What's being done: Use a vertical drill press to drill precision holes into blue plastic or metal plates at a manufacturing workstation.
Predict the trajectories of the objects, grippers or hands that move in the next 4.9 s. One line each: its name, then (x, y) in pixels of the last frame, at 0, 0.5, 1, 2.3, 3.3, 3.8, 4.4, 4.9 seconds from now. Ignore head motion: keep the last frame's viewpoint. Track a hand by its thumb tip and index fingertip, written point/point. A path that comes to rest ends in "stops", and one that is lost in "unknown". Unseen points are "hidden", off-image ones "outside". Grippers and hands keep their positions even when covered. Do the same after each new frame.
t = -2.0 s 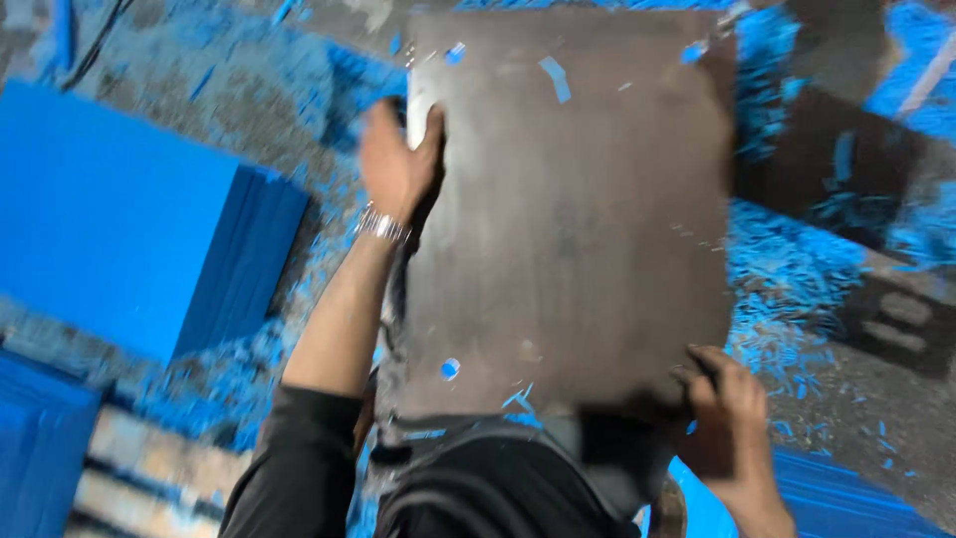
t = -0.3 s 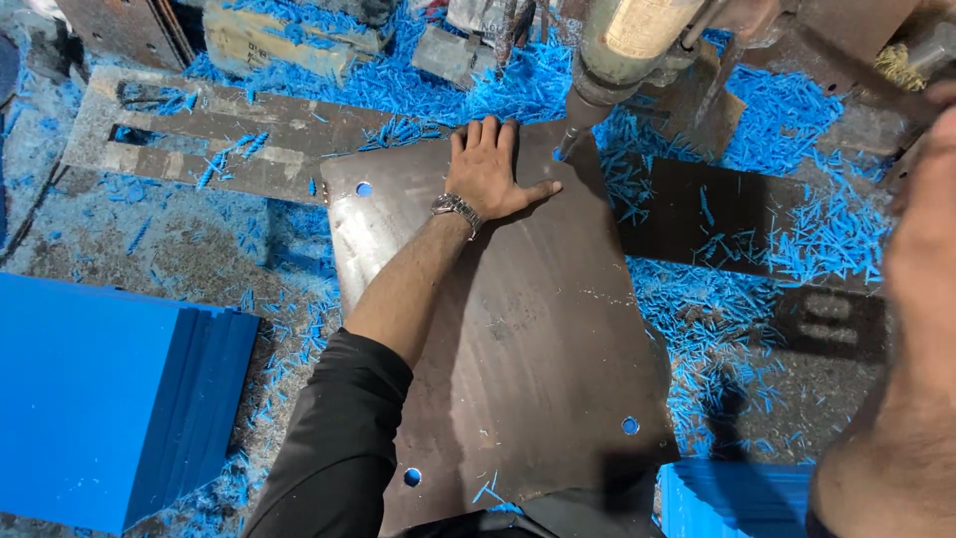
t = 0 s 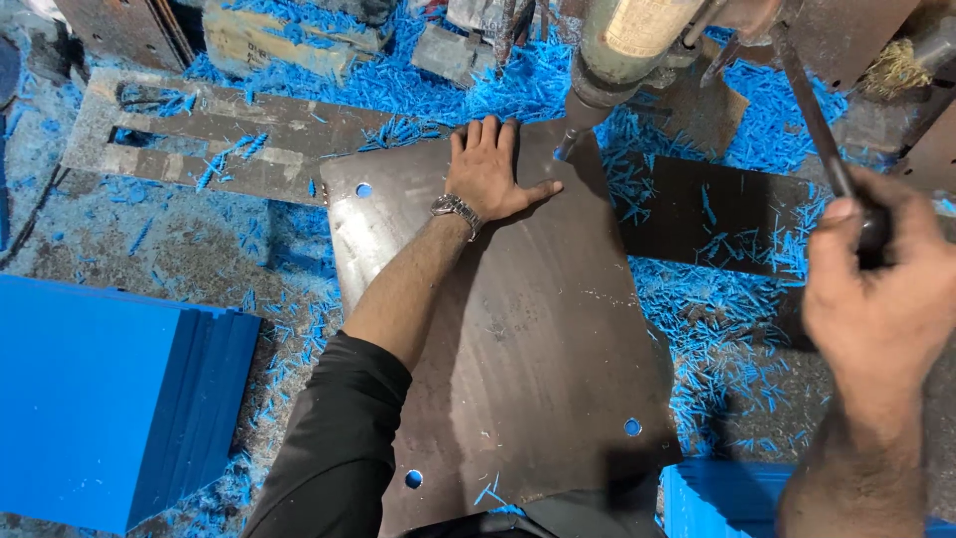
drill press feed lever with black knob: (819, 131) (785, 144) (777, 148) (760, 150) (745, 146) (741, 146) (735, 147) (727, 143)
right hand: (842, 211)/(859, 180) (784, 233)/(801, 209) (768, 238)/(785, 212) (745, 237)/(753, 218) (714, 229)/(721, 218) (710, 232)/(720, 225) (692, 225)/(707, 218) (682, 216)/(702, 208)

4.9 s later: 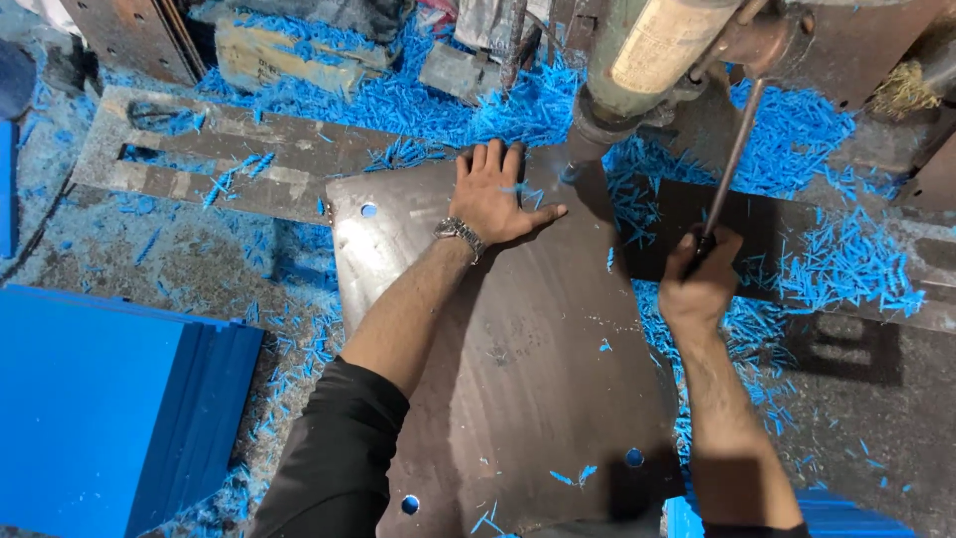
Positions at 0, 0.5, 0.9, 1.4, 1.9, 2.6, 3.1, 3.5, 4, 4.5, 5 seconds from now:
drill press feed lever with black knob: (732, 170) (729, 163) (725, 154) (727, 149) (716, 142) (712, 126) (719, 114) (716, 107) (712, 101) (711, 110) (718, 111)
right hand: (686, 241)/(707, 234) (681, 233)/(702, 226) (681, 215)/(698, 208) (677, 214)/(698, 206) (669, 184)/(692, 184) (665, 169)/(696, 170) (665, 151)/(705, 144) (668, 141)/(713, 129) (673, 127)/(717, 100) (675, 133)/(720, 108) (685, 132)/(706, 121)

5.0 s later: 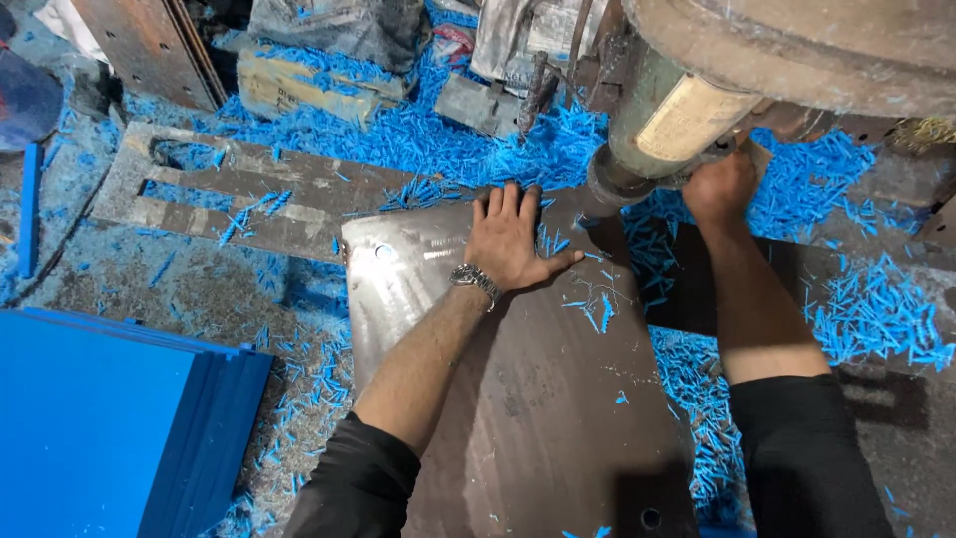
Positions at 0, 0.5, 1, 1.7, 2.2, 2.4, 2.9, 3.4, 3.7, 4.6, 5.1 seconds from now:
brown metal template plate on blue sheets: (512, 380) (514, 377) (519, 380) (517, 375) (512, 383) (516, 388) (514, 412) (508, 409) (513, 412) (388, 385) (396, 370)
drill press feed lever with black knob: (735, 142) (737, 137) (744, 135) (740, 135) (900, 162) (789, 190) (782, 219) stops
left hand: (576, 258)/(534, 188) (580, 257)/(537, 189) (582, 258)/(540, 190) (583, 263)/(541, 192) (585, 259)/(535, 189) (586, 268)/(534, 198) (640, 305)/(580, 249) outside outside outside/(206, 492) (229, 490)/(222, 472)
right hand: (702, 163)/(723, 153) (706, 129)/(725, 127) (705, 122)/(725, 116) (722, 128)/(728, 118) outside outside (813, 343)/(775, 357) (708, 402)/(702, 400) (634, 372)/(664, 372) (544, 425)/(559, 419) (618, 331)/(650, 318)

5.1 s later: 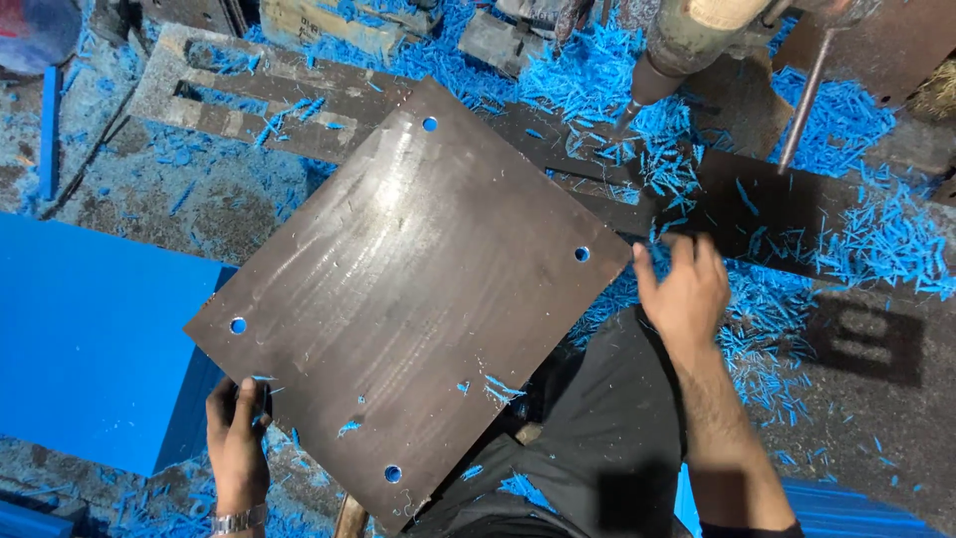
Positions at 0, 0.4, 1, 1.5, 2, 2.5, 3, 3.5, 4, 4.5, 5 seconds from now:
brown metal template plate on blue sheets: (409, 296) (407, 299) (432, 358) (478, 323) (504, 287) stops
drill press feed lever with black knob: (807, 96) (807, 96) (807, 96) (807, 96) (807, 96) (807, 96) (807, 96) (807, 96) (807, 96) (807, 96) (832, 107)
left hand: (247, 389)/(239, 377) (249, 369)/(242, 364) (261, 382)/(256, 367) (316, 306)/(313, 293) (350, 253)/(341, 238) (346, 257)/(330, 251) (539, 208)/(516, 147) (608, 185)/(556, 119) stops
right hand: (631, 254)/(662, 244) (567, 292)/(582, 259) (596, 455)/(619, 376) (636, 423)/(657, 368) (653, 389)/(678, 336) (648, 392)/(673, 338) (651, 395)/(675, 338) (646, 393)/(670, 338) (647, 392)/(672, 339) (914, 177)/outside unknown

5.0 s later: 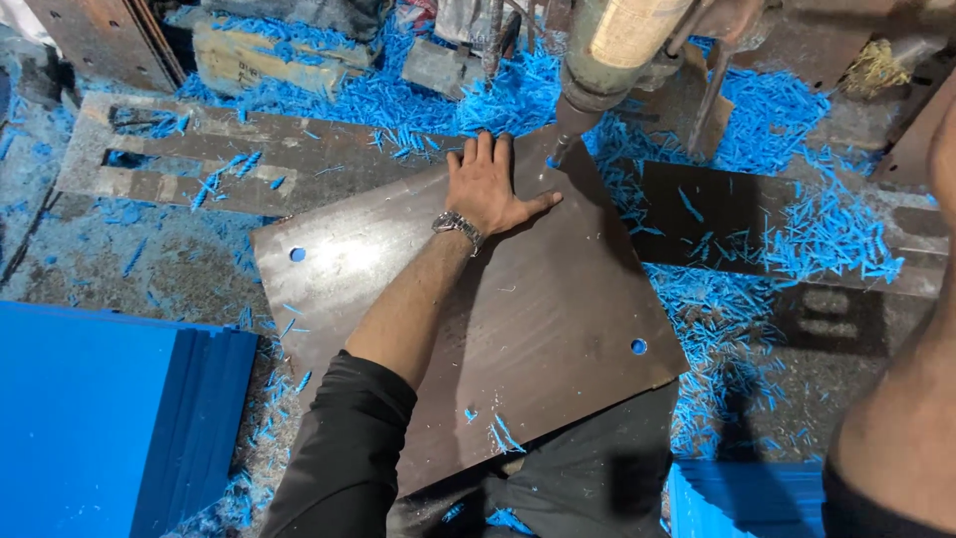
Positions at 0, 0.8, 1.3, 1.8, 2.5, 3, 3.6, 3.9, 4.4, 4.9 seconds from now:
drill press feed lever with black knob: (741, 126) (781, 138) (767, 142) (762, 148) (755, 147) (748, 149) (740, 149) (736, 153) (730, 152) (723, 151)

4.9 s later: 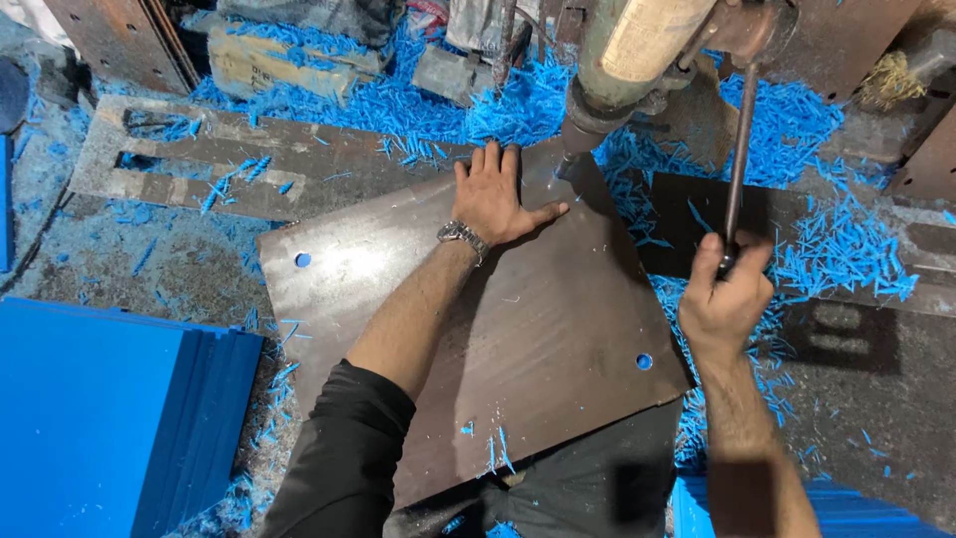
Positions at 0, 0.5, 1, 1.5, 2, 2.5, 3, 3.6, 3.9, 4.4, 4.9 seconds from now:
drill press feed lever with black knob: (739, 164) (732, 169) (732, 159) (727, 159) (720, 152) (719, 144) (714, 141) (711, 132) (710, 127) (701, 119) (706, 103)
right hand: (712, 241)/(726, 239) (702, 233)/(717, 232) (694, 229)/(714, 228) (684, 223)/(707, 224) (676, 210)/(700, 214) (676, 199)/(693, 203) (670, 188)/(693, 190) (667, 171)/(702, 167) (666, 163)/(700, 161) (665, 139)/(705, 136) (668, 122)/(712, 114)

